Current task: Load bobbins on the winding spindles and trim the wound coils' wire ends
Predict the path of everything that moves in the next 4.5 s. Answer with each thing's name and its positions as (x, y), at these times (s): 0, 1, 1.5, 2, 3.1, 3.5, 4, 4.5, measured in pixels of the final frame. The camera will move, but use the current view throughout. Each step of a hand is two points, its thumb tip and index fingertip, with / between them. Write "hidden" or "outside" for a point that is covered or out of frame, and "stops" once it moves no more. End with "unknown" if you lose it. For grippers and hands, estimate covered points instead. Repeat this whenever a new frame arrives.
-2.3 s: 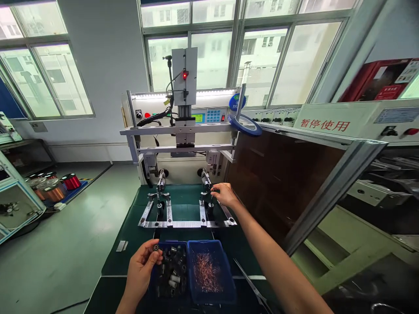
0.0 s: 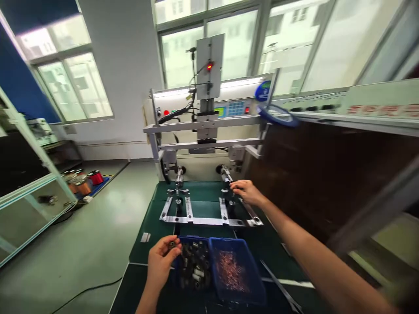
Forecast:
dark ring bobbin: (172, 245) (173, 241) (175, 241) (172, 241) (187, 254) (194, 256) (181, 186) (180, 186)
left hand: (180, 246)/(175, 238) (176, 243)/(172, 236) (177, 245)/(172, 238) (174, 244)/(169, 238) (194, 253)/(190, 242) (199, 259)/(193, 251) (182, 188)/(180, 185) (179, 189)/(176, 188)

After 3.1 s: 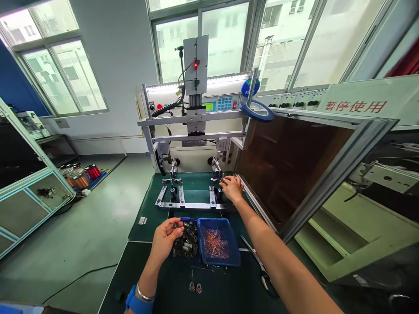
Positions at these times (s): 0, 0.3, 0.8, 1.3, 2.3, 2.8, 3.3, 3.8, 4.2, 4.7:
dark ring bobbin: (176, 226) (181, 229) (173, 175) (172, 176) (171, 176) (172, 178) (172, 180) (174, 179) (173, 177) (174, 174)
left hand: (183, 228)/(181, 220) (187, 233)/(183, 228) (175, 177)/(173, 175) (173, 178)/(170, 178) (171, 178)/(170, 177) (172, 178)/(170, 178) (172, 181)/(172, 181) (173, 183)/(172, 183) (173, 182)/(171, 182) (188, 246)/(188, 241)
right hand: (221, 183)/(222, 183) (221, 183)/(222, 183) (222, 183)/(221, 182) (222, 183)/(221, 182) (222, 183)/(221, 183) (222, 183)/(221, 183) (222, 183)/(221, 182) (222, 183)/(221, 183) (221, 183)/(221, 182) (199, 234)/(197, 232)

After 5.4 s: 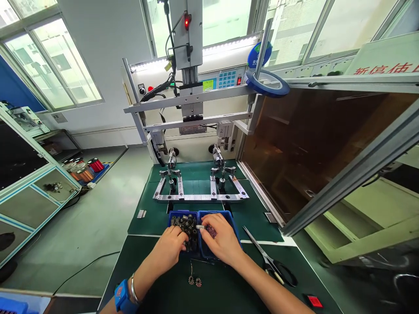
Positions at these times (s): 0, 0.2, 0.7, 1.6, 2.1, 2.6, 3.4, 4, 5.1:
silver metal sleeve: (200, 227) (209, 227) (220, 226) (220, 226) (219, 227) (220, 225) (226, 161) (223, 165) (219, 161)
silver metal sleeve: hidden hidden (183, 240) (173, 184) (170, 164) stops
left hand: (179, 244)/(186, 242) (179, 244)/(185, 245) (176, 231)/(184, 234) (176, 237)/(181, 238) (168, 165)/(167, 163) (169, 170)/(167, 169) (169, 171)/(168, 171) (168, 171)/(167, 172) (160, 187)/(158, 180)
right hand: (202, 230)/(202, 230) (213, 229)/(213, 231) (222, 229)/(220, 231) (221, 229)/(220, 230) (222, 228)/(220, 228) (222, 227)/(221, 227) (228, 160)/(227, 159) (222, 168)/(226, 170) (243, 197)/(240, 190)

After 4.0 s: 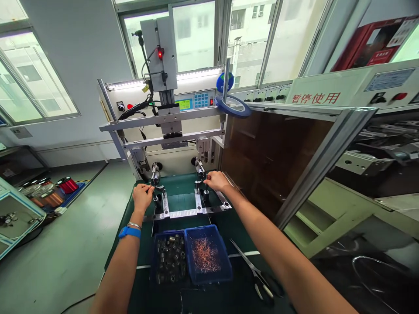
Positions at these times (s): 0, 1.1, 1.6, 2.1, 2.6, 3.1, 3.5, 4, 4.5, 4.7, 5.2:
copper-wound coil: outside outside outside outside (197, 298) (190, 263) (195, 274) (190, 259) (169, 248) (183, 260) (194, 269)
left hand: (152, 187)/(151, 188) (143, 207)/(140, 199) outside (131, 283)/(128, 267) (172, 250)/(173, 240) (190, 263)/(185, 247) (195, 271)/(191, 270) (188, 258)/(187, 255) (167, 245)/(169, 243) (180, 256)/(178, 253) (192, 267)/(188, 263)
right hand: (205, 181)/(209, 182) (226, 209)/(223, 202) unknown

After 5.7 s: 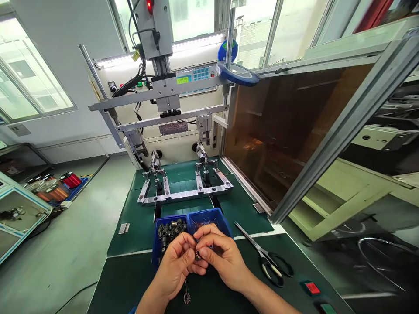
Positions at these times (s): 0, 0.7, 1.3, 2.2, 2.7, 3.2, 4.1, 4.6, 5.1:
black-handled scissors: (262, 253) (262, 253) (262, 253) (262, 253) (262, 253) (262, 253) (264, 254) (270, 272) (239, 258)
copper-wound coil: (198, 255) hidden hidden (196, 255) (198, 264) (196, 260) (191, 253) (196, 251) (208, 248)
left hand: (195, 249)/(193, 247) (202, 255)/(207, 249) (204, 254)/(207, 265) (203, 268)/(194, 243) (199, 257)/(205, 252) (208, 267)/(211, 276) (191, 246)/(194, 250) (197, 243)/(198, 248) (216, 241)/(211, 247)
right hand: (201, 250)/(198, 252) (201, 253)/(198, 256) (201, 250)/(198, 254) (201, 255)/(198, 253) (202, 254)/(199, 257) (202, 259)/(203, 263) (273, 262)/(269, 257) (283, 291)/(260, 270) (251, 267)/(232, 256)

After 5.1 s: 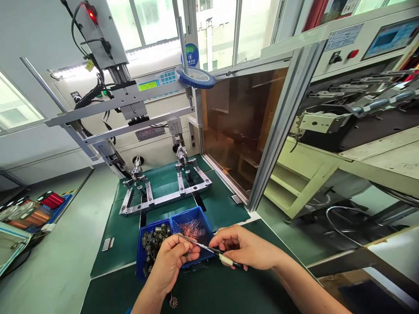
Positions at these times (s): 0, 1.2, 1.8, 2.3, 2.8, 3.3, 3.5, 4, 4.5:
black-handled scissors: (215, 252) (218, 256) (241, 242) (245, 242) stops
copper-wound coil: (174, 302) (174, 302) (174, 302) (174, 302) (170, 257) (174, 262) (175, 266) (173, 261) (166, 254)
left hand: (191, 241)/(190, 247) (197, 244)/(192, 249) (152, 273)/(157, 281) (136, 288)/(138, 287) (165, 260)/(169, 241) (173, 260)/(171, 260) (174, 268)/(173, 265) (171, 261)/(171, 260) (162, 252)/(165, 248)
right hand: (226, 258)/(210, 251) (227, 262)/(217, 259) (247, 250)/(241, 241) outside/(177, 286) (166, 269)/(161, 256) (177, 256)/(174, 260) (177, 256)/(178, 263) (181, 261)/(178, 256) (192, 233)/(189, 232)

